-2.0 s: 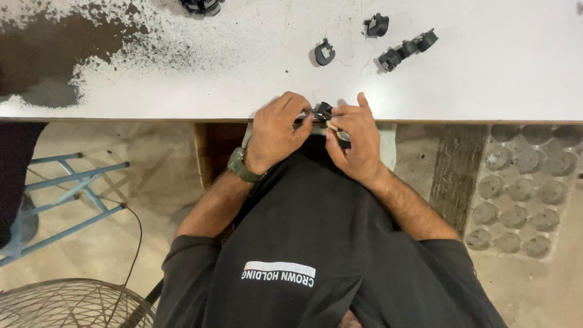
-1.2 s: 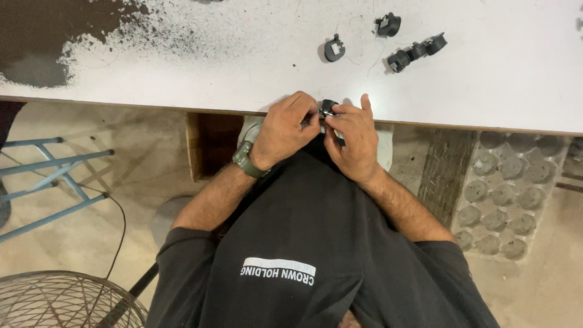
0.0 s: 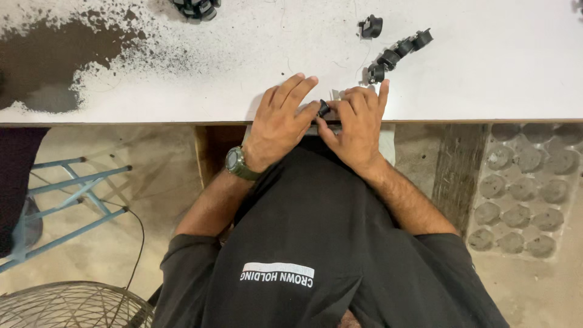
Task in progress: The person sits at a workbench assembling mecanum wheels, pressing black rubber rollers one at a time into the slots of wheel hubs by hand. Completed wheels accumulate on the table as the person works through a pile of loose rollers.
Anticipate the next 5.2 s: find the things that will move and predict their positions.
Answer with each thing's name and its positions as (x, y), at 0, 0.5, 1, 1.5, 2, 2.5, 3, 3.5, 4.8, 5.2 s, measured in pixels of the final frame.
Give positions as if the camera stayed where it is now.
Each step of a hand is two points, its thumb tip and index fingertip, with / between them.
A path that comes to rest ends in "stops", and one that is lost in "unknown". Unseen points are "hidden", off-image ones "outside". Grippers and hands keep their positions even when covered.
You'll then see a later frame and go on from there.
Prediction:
small blade with taped handle: (336, 97) (325, 125) (328, 127) (327, 122) (325, 120) (338, 93) (334, 96) stops
left hand: (308, 116)/(315, 103) (309, 119)/(308, 113) (316, 121)/(313, 118) (307, 116)/(306, 112) (308, 118)/(309, 115) (307, 105)/(305, 99) (300, 111)/(301, 111) stops
right hand: (321, 120)/(330, 105) (326, 128)/(327, 122) (325, 126)/(325, 119) (325, 125)/(326, 125) (325, 124)/(320, 123) (324, 118)/(329, 100) (318, 120)/(326, 104) (315, 123)/(322, 107) (319, 122)/(325, 106) (320, 121)/(325, 103)

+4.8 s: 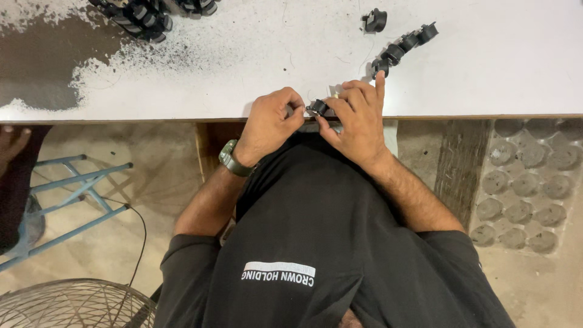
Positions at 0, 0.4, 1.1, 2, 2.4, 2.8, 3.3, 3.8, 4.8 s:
small blade with taped handle: (334, 92) (335, 90) (329, 119) (432, 73) (432, 69) (269, 126) (347, 82) (383, 85) (341, 104)
small black roller: (374, 21) (374, 21) (374, 21) outside hidden hidden hidden hidden hidden
small black roller: (393, 54) (393, 54) (393, 54) outside hidden hidden hidden hidden hidden
small black roller: (410, 41) (410, 41) (410, 41) outside hidden hidden hidden hidden hidden
small black roller: (427, 33) (427, 33) (427, 33) outside hidden hidden hidden hidden hidden
black slotted wheel hub with metal center: (197, 5) (197, 5) (197, 5) (197, 5) (197, 5) outside (218, 36) (278, 79) (319, 97)
left hand: (302, 110)/(300, 108) (305, 108)/(301, 107) (311, 112)/(308, 110) outside (390, 29)/outside outside (247, 79)/outside (296, 111)/(274, 33) (319, 106)/(315, 91)
right hand: (321, 119)/(327, 103) (322, 117)/(327, 99) (329, 124)/(327, 118) (428, 83)/(444, 72) (426, 77)/(427, 75) (275, 126)/(275, 117) (348, 91)/(353, 87) (379, 95)/(396, 83) (337, 105)/(342, 96)

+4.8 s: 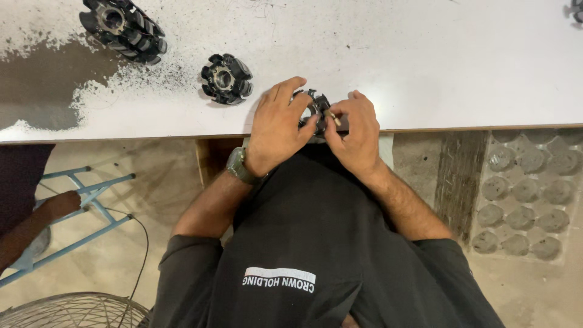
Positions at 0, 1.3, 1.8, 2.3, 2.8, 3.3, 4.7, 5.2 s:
small blade with taped handle: (333, 118) (331, 122) (338, 118) (334, 113) (333, 114) (332, 118) (373, 81) (348, 112)
black slotted wheel hub with metal center: (309, 113) (310, 112) (309, 112) (309, 111) (310, 116) (311, 118) (356, 80) (384, 48)
black slotted wheel hub with metal center: (225, 78) (225, 78) (225, 78) (225, 78) (225, 78) (225, 78) (227, 77) (305, 114)
left hand: (311, 119)/(307, 105) (311, 113)/(307, 110) (303, 112)/(295, 98) (307, 109)/(301, 97) (302, 110)/(302, 101) (305, 110)/(306, 102) (248, 99)/(229, 31) (322, 137)/(314, 78)
right hand: (329, 118)/(333, 109) (326, 120)/(327, 113) (333, 116)/(336, 110) (327, 111)/(330, 105) (326, 113)/(329, 107) (326, 117)/(327, 111) (365, 79)/(367, 73) (348, 118)/(356, 110)

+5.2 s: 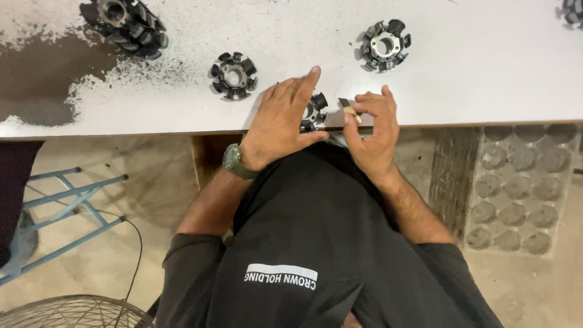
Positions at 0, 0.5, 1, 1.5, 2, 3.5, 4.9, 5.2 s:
small blade with taped handle: (349, 109) (331, 122) (327, 120) (328, 118) (331, 120) (338, 113) (328, 118) (329, 121)
left hand: (322, 135)/(316, 75) (308, 115)/(305, 107) (311, 116)/(308, 110) (308, 112)/(303, 110) (309, 111)/(307, 105) (308, 106)/(305, 92) (303, 106)/(303, 99) (298, 112)/(300, 100)
right hand: (349, 115)/(356, 107) (326, 121)/(327, 113) (324, 119)/(326, 112) (324, 119)/(326, 111) (326, 121)/(329, 112) (331, 109)/(335, 105) (323, 114)/(324, 109) (322, 117)/(323, 111)

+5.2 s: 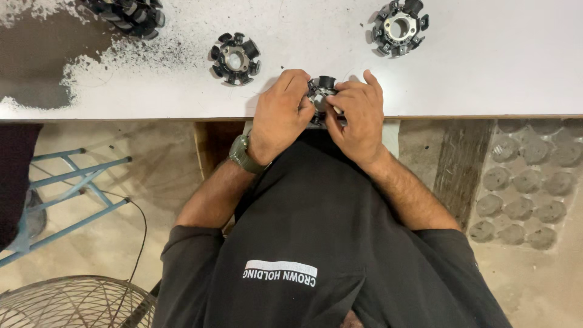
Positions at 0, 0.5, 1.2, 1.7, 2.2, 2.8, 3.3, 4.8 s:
small blade with taped handle: (335, 108) (338, 106) (396, 38) (345, 88) (342, 93) (335, 99) (337, 101) (344, 93)
black slotted wheel hub with metal center: (321, 100) (317, 104) (376, 47) (398, 32) stops
black slotted wheel hub with metal center: (234, 59) (234, 59) (262, 66) (314, 89) stops
left hand: (304, 98)/(306, 85) (311, 101)/(309, 94) (289, 84)/(258, 32) (313, 97)/(308, 91) (318, 94)/(317, 78) (315, 99)/(313, 92) (314, 91)/(308, 93) (303, 84)/(305, 77)
right hand: (329, 104)/(330, 98) (332, 104)/(335, 100) (388, 41)/(392, 34) (340, 89)/(344, 82) (338, 94)/(342, 84) (333, 98)/(333, 90) (333, 99)/(334, 92) (337, 91)/(338, 85)

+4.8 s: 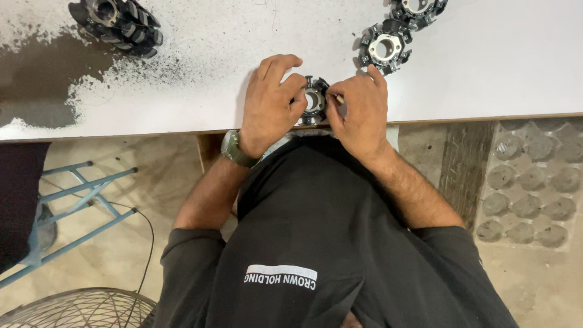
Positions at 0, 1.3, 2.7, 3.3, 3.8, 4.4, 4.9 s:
small blade with taped handle: (339, 100) (331, 115) (399, 60) (403, 83) (354, 105) (331, 109) (332, 108)
black slotted wheel hub with metal center: (309, 100) (314, 110) (384, 60) (413, 45) stops
black slotted wheel hub with metal center: (105, 10) (105, 10) (124, 15) (198, 52) (307, 105) stops
black slotted wheel hub with metal center: (134, 35) (134, 35) (145, 31) (210, 58) (200, 59) stops
left hand: (299, 93)/(300, 86) (302, 104)/(304, 93) (105, 4)/outside (231, 80)/outside (323, 119)/(315, 82) (307, 103)/(305, 96) (312, 102)/(307, 99)
right hand: (332, 99)/(333, 93) (326, 114)/(327, 107) (393, 59)/(397, 56) (400, 86)/(410, 79) (353, 110)/(361, 101) (327, 109)/(328, 101) (327, 108)/(328, 100)

